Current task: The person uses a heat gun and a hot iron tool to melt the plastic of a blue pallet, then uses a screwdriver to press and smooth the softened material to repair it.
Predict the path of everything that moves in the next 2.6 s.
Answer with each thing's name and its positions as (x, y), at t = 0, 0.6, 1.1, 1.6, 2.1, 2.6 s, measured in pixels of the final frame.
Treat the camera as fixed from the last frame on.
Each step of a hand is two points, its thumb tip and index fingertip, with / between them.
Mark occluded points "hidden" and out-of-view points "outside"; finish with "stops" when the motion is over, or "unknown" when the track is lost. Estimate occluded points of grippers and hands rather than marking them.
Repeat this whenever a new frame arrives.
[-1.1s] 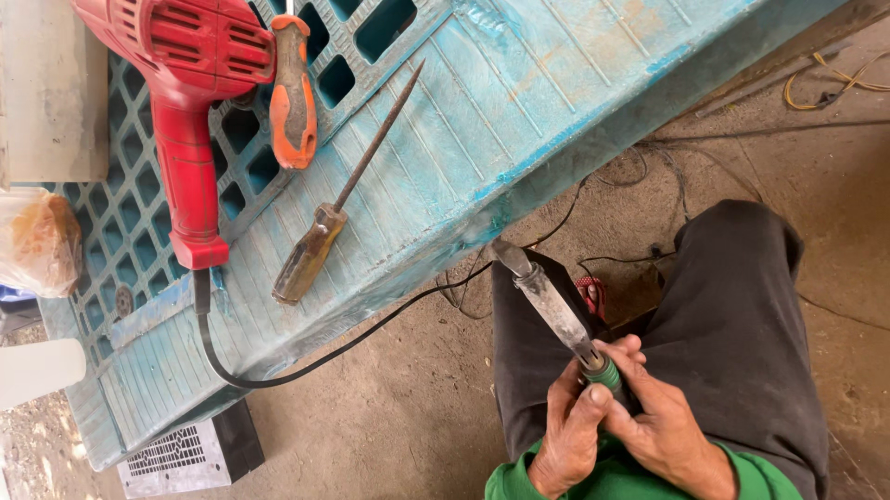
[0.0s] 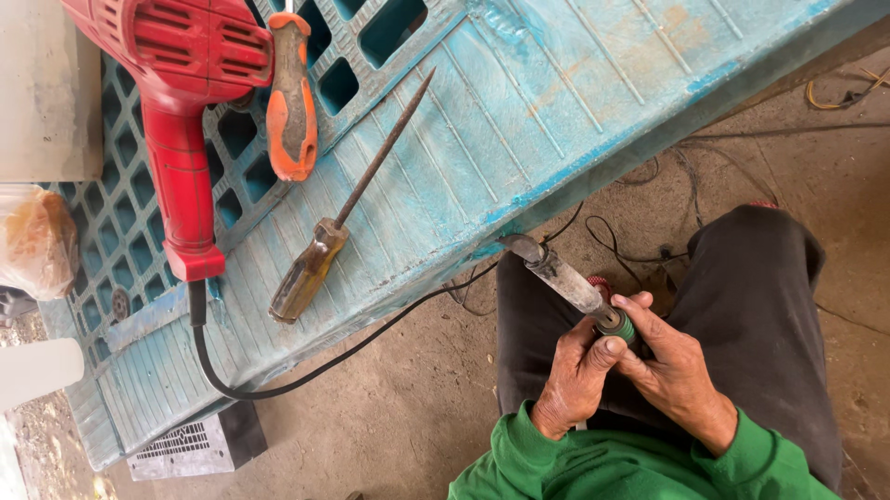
soldering iron with green handle: (595, 307) (587, 330) (589, 321) (593, 322) (628, 346) (677, 330)
left hand: (621, 337)/(641, 302) (614, 357)/(621, 316) (618, 350)/(622, 310) (629, 355)/(630, 314) (672, 390)/(679, 333) (727, 387)/(742, 345)
right hand: (612, 346)/(622, 297) (602, 376)/(606, 319) (600, 371)/(599, 315) (607, 372)/(598, 321) (667, 386)/(629, 348) (726, 376)/(689, 339)

